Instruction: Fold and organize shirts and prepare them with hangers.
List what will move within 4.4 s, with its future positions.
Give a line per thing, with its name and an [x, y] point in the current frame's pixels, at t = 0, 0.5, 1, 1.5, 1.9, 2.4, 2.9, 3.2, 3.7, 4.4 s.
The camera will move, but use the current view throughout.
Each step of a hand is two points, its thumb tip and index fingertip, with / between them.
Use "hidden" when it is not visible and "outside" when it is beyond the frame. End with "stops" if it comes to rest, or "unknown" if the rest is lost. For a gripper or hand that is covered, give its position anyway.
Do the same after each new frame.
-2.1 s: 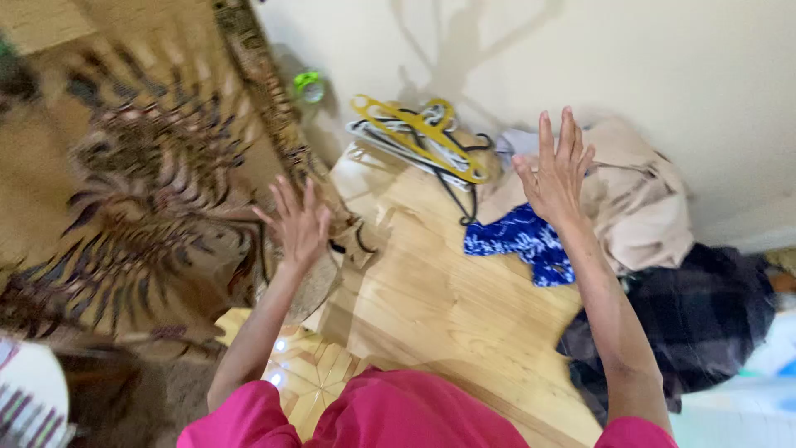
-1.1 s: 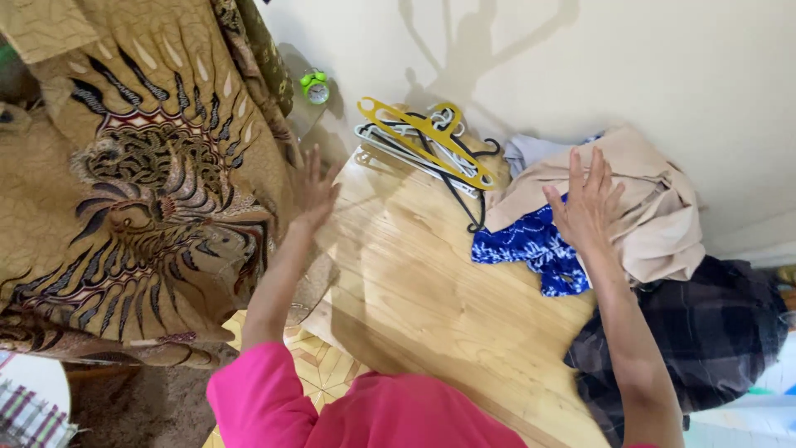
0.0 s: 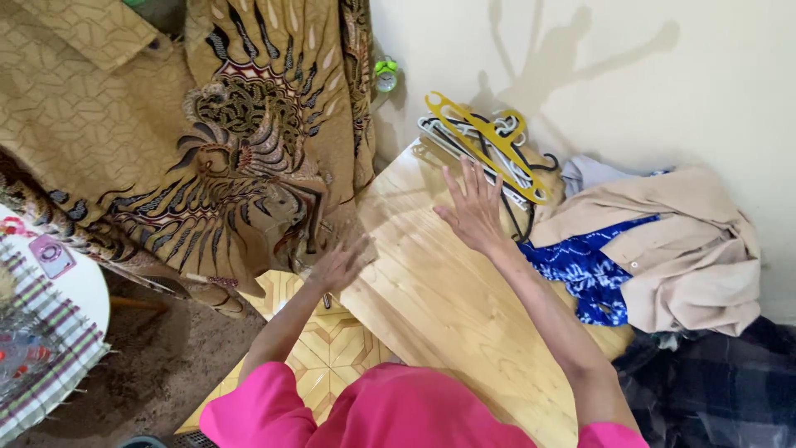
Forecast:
brown batik shirt: [218, 143] [326, 136] stops
beige button-up shirt: [672, 243] [672, 243] [672, 243] [703, 273] [713, 263] [717, 272] [749, 290] [553, 312] [543, 313] [556, 317]
left hand: [365, 264]/[363, 233] [383, 200]/[375, 174] [437, 240]/[440, 215] [435, 246]/[431, 221] [434, 242]/[429, 218] [431, 241]/[427, 219] [431, 242]/[428, 221] [429, 242]/[427, 220] [435, 246]/[433, 223] [477, 324]/[495, 315]
right hand: [434, 209]/[446, 167] [464, 217]/[478, 179] [645, 294]/[687, 276] [695, 308]/[704, 308] [745, 303]/[743, 298] outside outside [773, 309]/[763, 301] [591, 340]/[612, 336] [605, 391]/[611, 367]

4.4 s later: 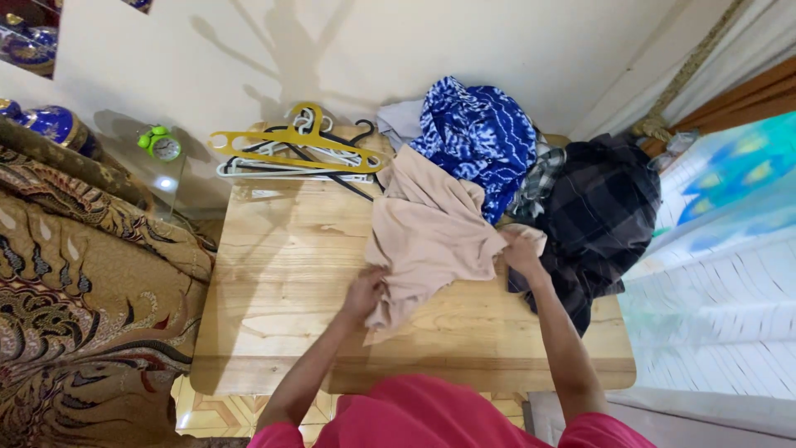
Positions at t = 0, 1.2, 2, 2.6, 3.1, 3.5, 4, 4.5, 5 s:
beige button-up shirt: [429, 236] [384, 287] [377, 295] [385, 300] [384, 279] [411, 270] [422, 253] [414, 277] [416, 273]
left hand: [385, 289]/[392, 270] [279, 279]/[267, 267] [313, 289]/[314, 290] [353, 246]/[357, 251] [306, 216]/[309, 217] [251, 255]/[253, 254] [304, 184]/[296, 167] [362, 280]/[360, 274] [418, 272]/[417, 270]
right hand: [502, 251]/[494, 232] [469, 211]/[476, 197] [466, 245]/[471, 242] [452, 264]/[454, 263] [482, 211]/[483, 207] [613, 200]/[612, 192] [546, 126]/[551, 117] [456, 265]/[456, 262] [436, 273]/[434, 272]

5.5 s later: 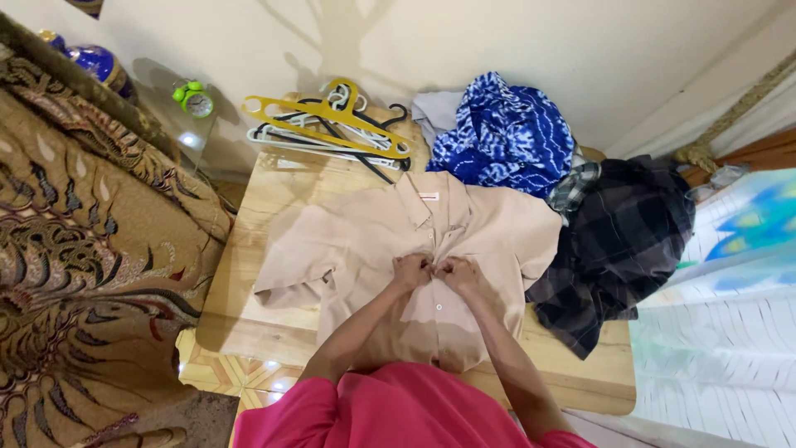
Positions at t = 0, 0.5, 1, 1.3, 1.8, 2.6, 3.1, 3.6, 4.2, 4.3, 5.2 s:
beige button-up shirt: [423, 264] [431, 239] [425, 242] stops
left hand: [429, 268]/[430, 268] [414, 224]/[397, 203] [406, 277]/[384, 255] [362, 234]/[362, 236] [370, 222]/[372, 214] [422, 270]/[425, 268] [437, 265]/[436, 267] [437, 263]/[434, 266] [428, 305]/[426, 304] [424, 295]/[421, 298] [426, 262]/[422, 265]
right hand: [436, 271]/[438, 269] [467, 152]/[470, 152] [446, 258]/[475, 238] [495, 245]/[496, 235] [485, 222]/[486, 220] [440, 269]/[443, 271] [444, 270]/[443, 272] [443, 267]/[443, 268] [442, 257]/[442, 254] [441, 263]/[441, 261] [430, 262]/[429, 261]

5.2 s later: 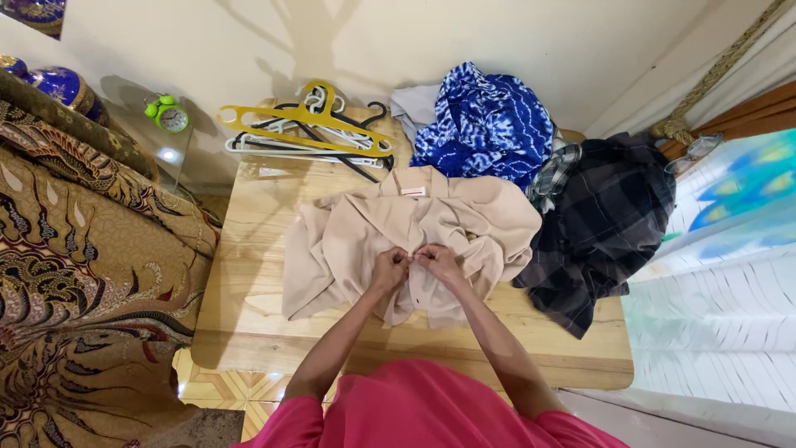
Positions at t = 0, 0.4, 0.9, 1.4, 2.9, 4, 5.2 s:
left hand: [412, 257]/[408, 261] [410, 258]/[407, 260] [410, 257]/[408, 260] [414, 286]/[410, 286] [410, 256]/[407, 254] [405, 251]/[407, 253] [401, 248]/[401, 248]
right hand: [417, 257]/[416, 256] [414, 257]/[414, 258] [416, 256]/[417, 255] [423, 237]/[422, 232] [413, 252]/[414, 254] [413, 253]/[412, 250] [431, 259]/[429, 251]

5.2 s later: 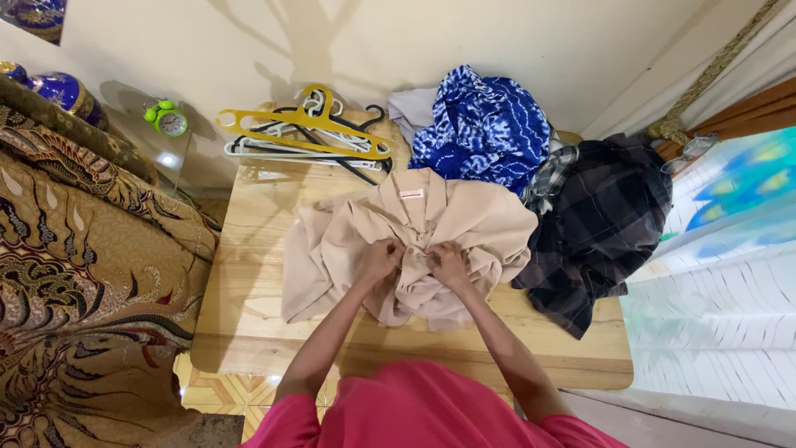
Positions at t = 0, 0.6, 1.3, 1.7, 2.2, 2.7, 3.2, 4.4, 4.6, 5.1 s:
beige button-up shirt: [410, 246] [409, 248] [409, 248] [410, 248] [408, 247] [405, 252] [407, 255] [416, 281] [408, 297] [406, 319]
left hand: [399, 250]/[399, 250] [414, 264]/[408, 263] [410, 256]/[408, 259] [411, 257]/[409, 261] [410, 258]/[411, 259] [420, 299]/[421, 295] [387, 252]/[386, 240] [368, 245]/[368, 226] [357, 283]/[360, 277] [417, 297]/[402, 290]
right hand: [428, 261]/[426, 253] [416, 261]/[417, 257] [414, 258]/[414, 258] [415, 259]/[414, 257] [418, 259]/[418, 258] [427, 264]/[428, 256] [495, 242]/[493, 236] [503, 271]/[504, 250] [507, 271]/[505, 254] [491, 241]/[495, 233]

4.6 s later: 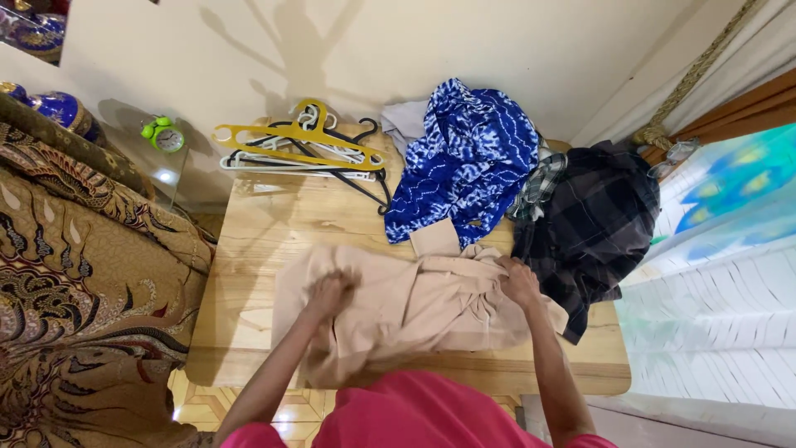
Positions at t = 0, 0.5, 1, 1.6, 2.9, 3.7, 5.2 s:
beige button-up shirt: [404, 302] [400, 325] [398, 318] [412, 334] [412, 306] stops
yellow plastic hanger: [302, 137] [302, 137] [302, 137] [302, 137] [302, 137] [302, 137] [355, 199]
left hand: [353, 290]/[356, 283] [411, 302]/[397, 295] [341, 272]/[338, 249] [344, 299]/[348, 284] [326, 227]/[323, 217] [313, 160]/[310, 155] [340, 220]/[344, 219]
right hand: [502, 275]/[499, 259] [484, 246]/[487, 238] [428, 249]/[424, 241] [478, 297]/[484, 293] [474, 259]/[478, 246] [467, 281]/[478, 258] [468, 283]/[480, 260]

